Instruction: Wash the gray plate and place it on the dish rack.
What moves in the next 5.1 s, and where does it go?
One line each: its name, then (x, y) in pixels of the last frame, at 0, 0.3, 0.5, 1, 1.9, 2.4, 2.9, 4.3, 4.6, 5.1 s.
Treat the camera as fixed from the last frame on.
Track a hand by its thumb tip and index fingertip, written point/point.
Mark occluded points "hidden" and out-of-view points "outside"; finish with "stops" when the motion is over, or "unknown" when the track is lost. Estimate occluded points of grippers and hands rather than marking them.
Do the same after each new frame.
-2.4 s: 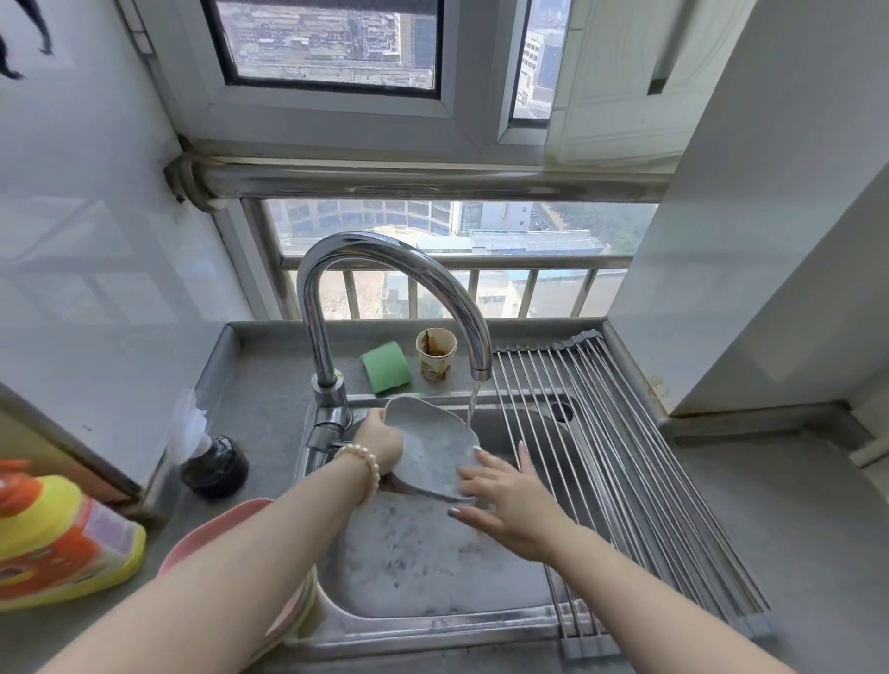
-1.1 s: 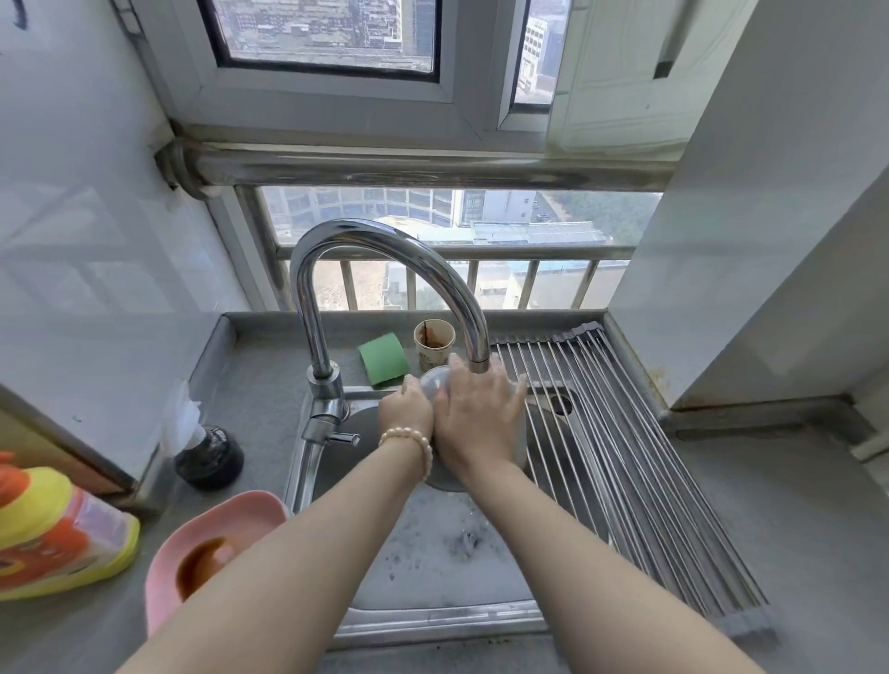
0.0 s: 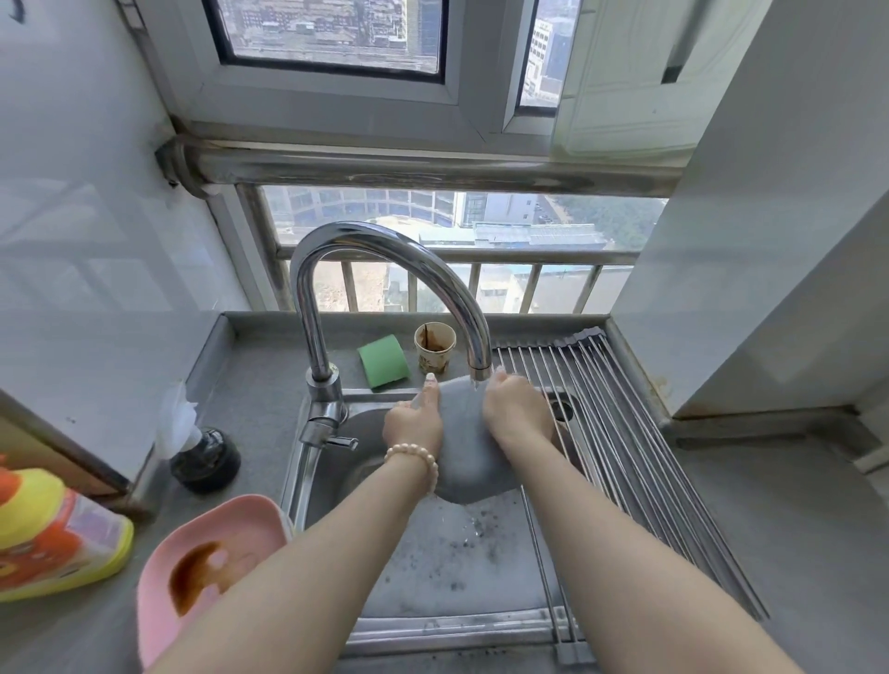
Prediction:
gray square plate: (469, 439) (439, 420) (439, 417) (445, 413) (454, 428) (462, 441) (471, 453) (468, 460) (470, 438) (451, 437)
left hand: (428, 374)/(434, 413) (390, 366)/(401, 400) (404, 358)/(407, 393) (414, 354)/(411, 385) (404, 362)/(406, 401) (509, 407)/(513, 377) (480, 388)/(465, 401) (413, 403)/(420, 423) (407, 405)/(416, 412) (388, 410)/(404, 419)
right hand: (505, 369)/(509, 386) (421, 404)/(442, 364) (464, 370)/(479, 378) (448, 350)/(454, 370) (467, 368)/(472, 384) unknown

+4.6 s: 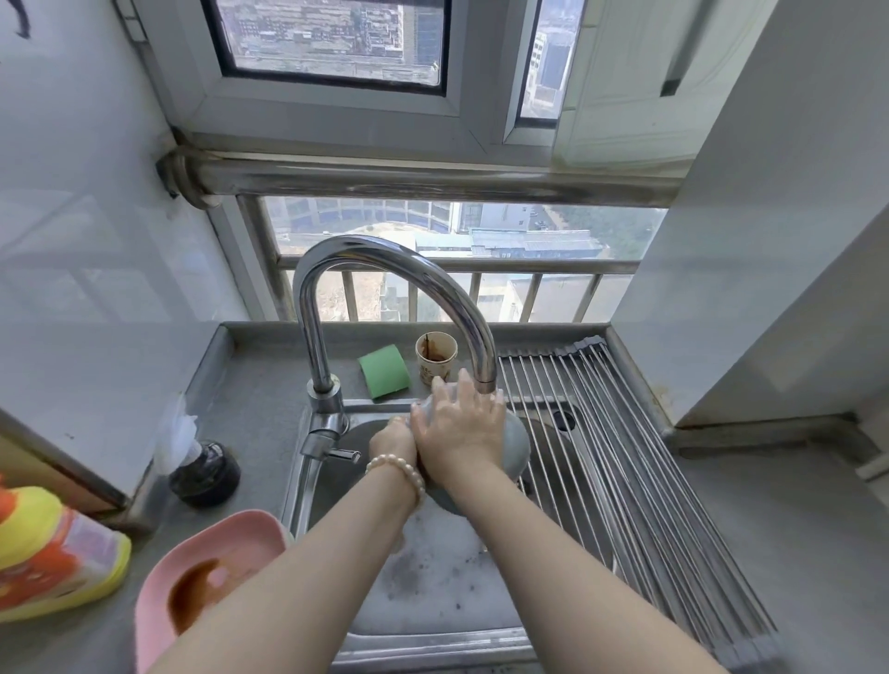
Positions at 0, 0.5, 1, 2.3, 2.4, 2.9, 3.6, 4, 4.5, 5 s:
gray square plate: (474, 449) (454, 448) (479, 459) (466, 430) (459, 427) (438, 429) (434, 429) (459, 453) (467, 457) (463, 481)
left hand: (410, 416)/(419, 423) (390, 421)/(406, 430) (438, 423)/(444, 449) (411, 376)/(434, 387) (404, 370)/(422, 384) (389, 366)/(397, 403) (392, 404)/(387, 378) (417, 454)/(439, 457) (404, 448)/(419, 399) (407, 497)/(420, 464)
right hand: (415, 403)/(436, 379) (488, 401)/(490, 412) (513, 399)/(503, 431) (392, 431)/(400, 394) (392, 450)/(395, 409) (458, 488)/(461, 478) (444, 486)/(445, 479) (504, 420)/(497, 393) (501, 467)/(496, 453) (509, 456)/(501, 468)

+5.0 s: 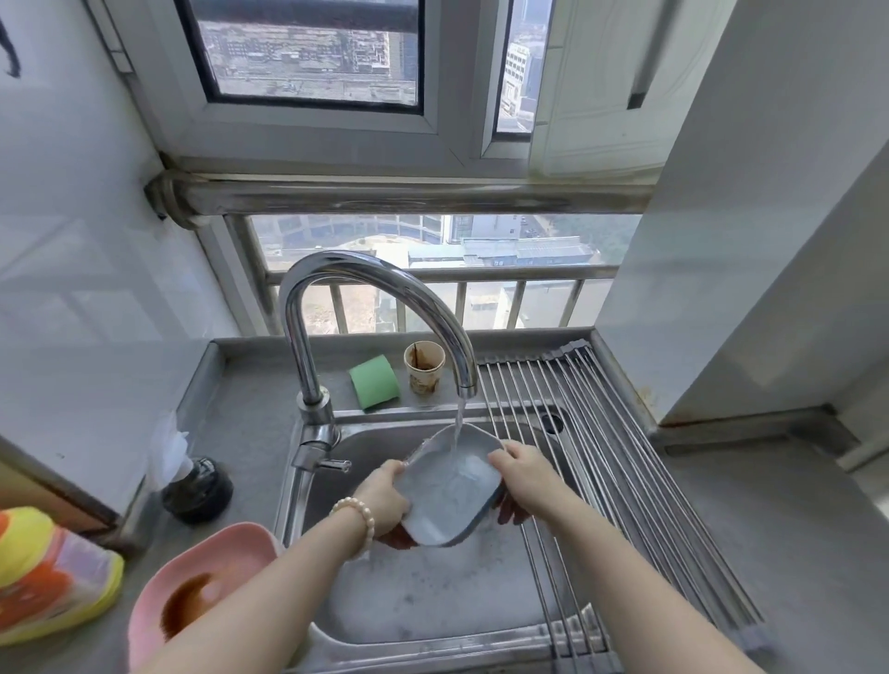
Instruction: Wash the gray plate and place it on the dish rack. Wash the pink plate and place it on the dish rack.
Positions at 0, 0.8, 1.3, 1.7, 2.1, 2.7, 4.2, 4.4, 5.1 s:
gray square plate: (450, 485) (475, 491) (555, 498) (557, 473) (545, 442) (545, 450) stops
pink square plate: (204, 600) (204, 600) (204, 600) (204, 600) (204, 600) (204, 600) (390, 525) (419, 523) (421, 519)
chrome faucet lever handle: (333, 464) (333, 464) (333, 464) (333, 464) (333, 464) (335, 467) (342, 447) stops
left hand: (398, 504)/(410, 472) (446, 485)/(433, 465) (547, 514)/(516, 464) (546, 485)/(511, 460) (496, 505)/(488, 504) (322, 503)/(322, 513) (359, 460)/(377, 483) (368, 468)/(391, 484) (367, 471)/(390, 489)
right hand: (496, 460)/(487, 471) (499, 464)/(492, 444) (558, 471)/(573, 456) (544, 508)/(560, 442) (578, 472)/(545, 434) (406, 523)/(422, 538) (411, 540)/(427, 518) (373, 545)/(408, 477) (405, 550)/(437, 491)

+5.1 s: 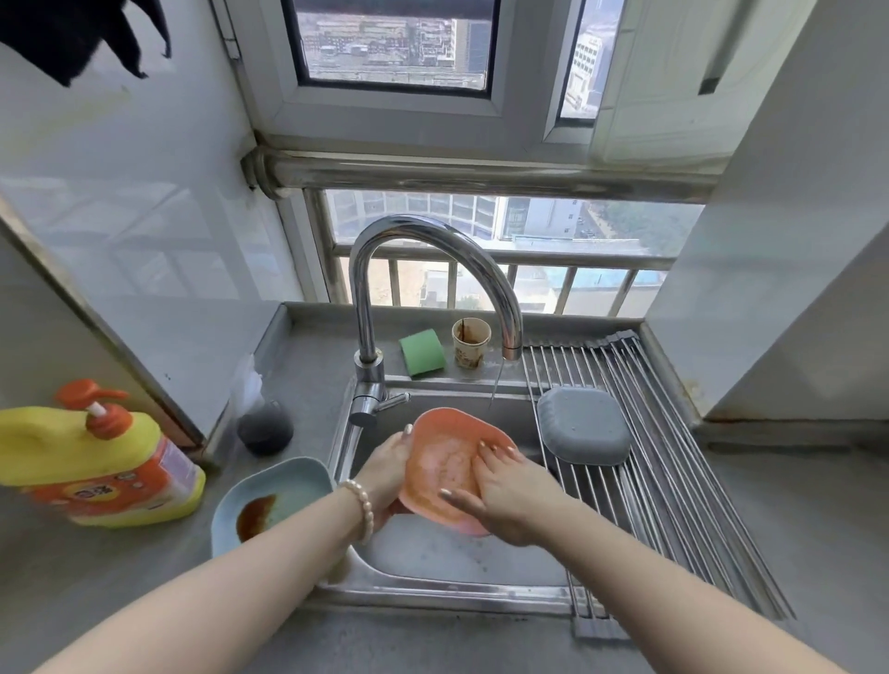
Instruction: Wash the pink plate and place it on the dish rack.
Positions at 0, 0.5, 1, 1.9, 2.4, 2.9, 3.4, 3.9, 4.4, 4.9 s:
pink square plate: (458, 470) (466, 456) (449, 458) (447, 449) (439, 455) (437, 449) (468, 457) (466, 452) (448, 455) (446, 445)
left hand: (413, 422)/(433, 441) (409, 425)/(433, 437) (395, 424)/(419, 434) (409, 409)/(417, 409) (410, 424)/(417, 423) (397, 427)/(401, 414) (421, 421)/(446, 438) (426, 419)/(453, 425) (408, 420)/(435, 427) (401, 415)/(416, 420)
right hand: (443, 491)/(475, 449) (390, 498)/(407, 453) (411, 526)/(411, 499) (481, 537)/(488, 494) (499, 511)/(488, 483) (444, 514)/(472, 526) (392, 482)/(409, 433) (438, 475)/(455, 422) (452, 488)/(490, 489) (400, 495)/(412, 502)

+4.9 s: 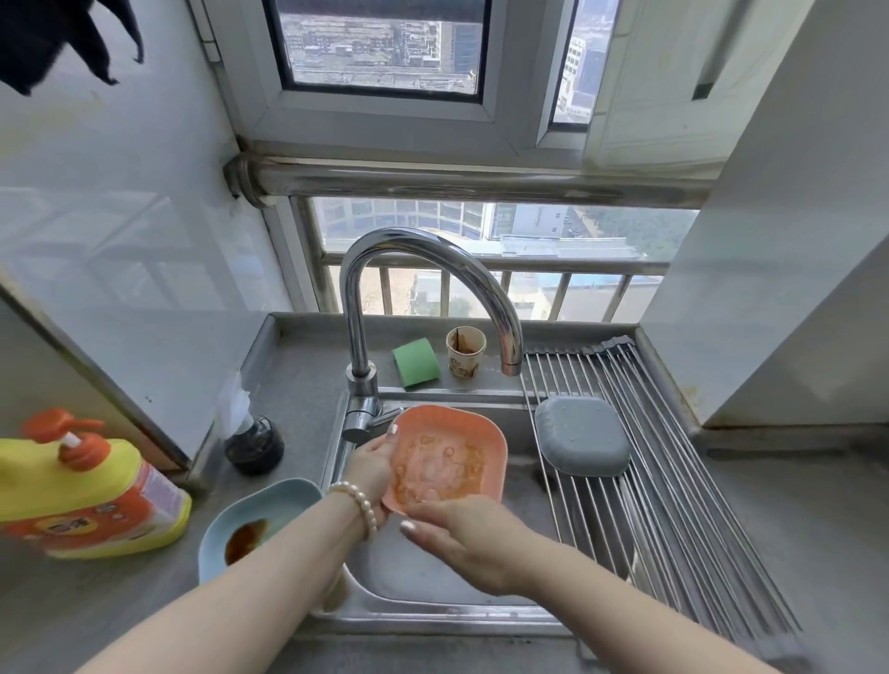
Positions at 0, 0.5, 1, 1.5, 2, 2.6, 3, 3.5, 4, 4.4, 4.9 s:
pink square plate: (444, 464) (458, 464) (454, 470) (461, 498) (452, 477) (463, 462) (469, 437) (440, 455) (445, 462) (468, 465) (489, 467)
left hand: (397, 433)/(413, 437) (411, 462)/(418, 449) (397, 451)/(392, 462) (422, 479)/(436, 465) (400, 433)/(420, 436) (429, 437)/(435, 430) (450, 407)/(441, 431) (378, 418)/(401, 433) (393, 397)/(412, 419) (480, 401)/(449, 415) (438, 411)/(451, 443)
right hand: (398, 523)/(411, 527) (493, 423)/(494, 392) (495, 450)/(477, 465) (460, 493)/(499, 439) (454, 547)/(450, 499) (481, 477)/(497, 492) (531, 404)/(514, 415) (419, 493)/(410, 443) (442, 427)/(444, 392) (485, 396)/(488, 425) (510, 409)/(507, 425)

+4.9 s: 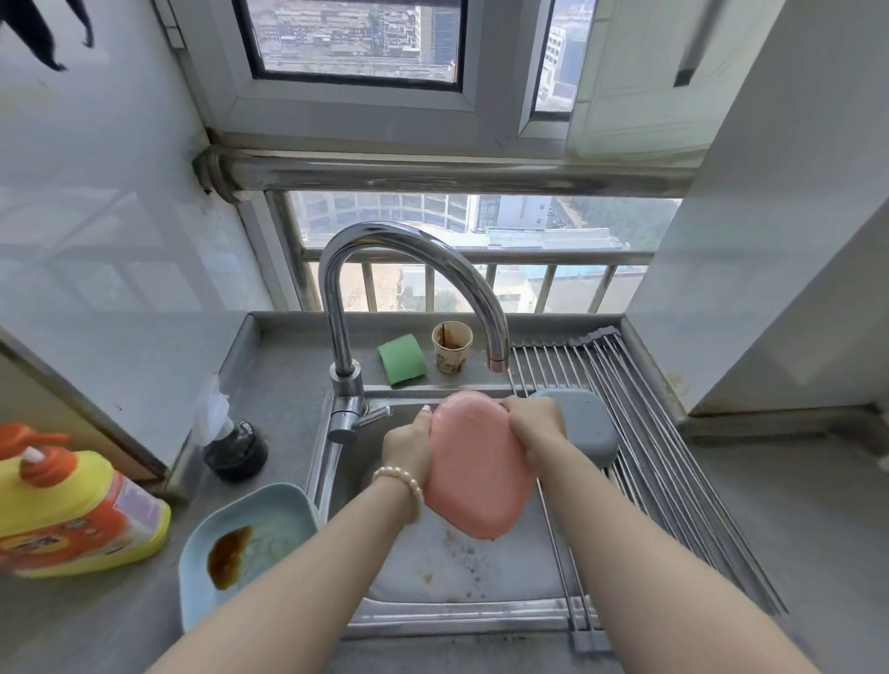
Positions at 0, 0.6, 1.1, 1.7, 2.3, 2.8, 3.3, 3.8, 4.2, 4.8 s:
pink square plate: (478, 464) (448, 448) (454, 463) (469, 454) (444, 465) (424, 511) (434, 508) (482, 469) (457, 461) (465, 456)
chrome faucet lever handle: (372, 417) (372, 417) (372, 417) (372, 417) (372, 417) (372, 417) (362, 433) stops
left hand: (425, 410)/(439, 441) (392, 428)/(417, 444) (430, 463)/(458, 483) (413, 414)/(457, 438) (399, 441)/(415, 441) (384, 485)/(396, 484) (393, 487)/(405, 486) (436, 443)/(450, 438) (405, 424)/(424, 427) (405, 422)/(430, 430)
right hand: (498, 405)/(496, 421) (466, 417)/(473, 397) (496, 401)/(515, 442) (394, 482)/(406, 419) (389, 484)/(406, 432) (415, 427)/(412, 412) (386, 456)/(386, 431) (449, 460)/(484, 431) (445, 504)/(452, 467) (450, 491)/(457, 452)

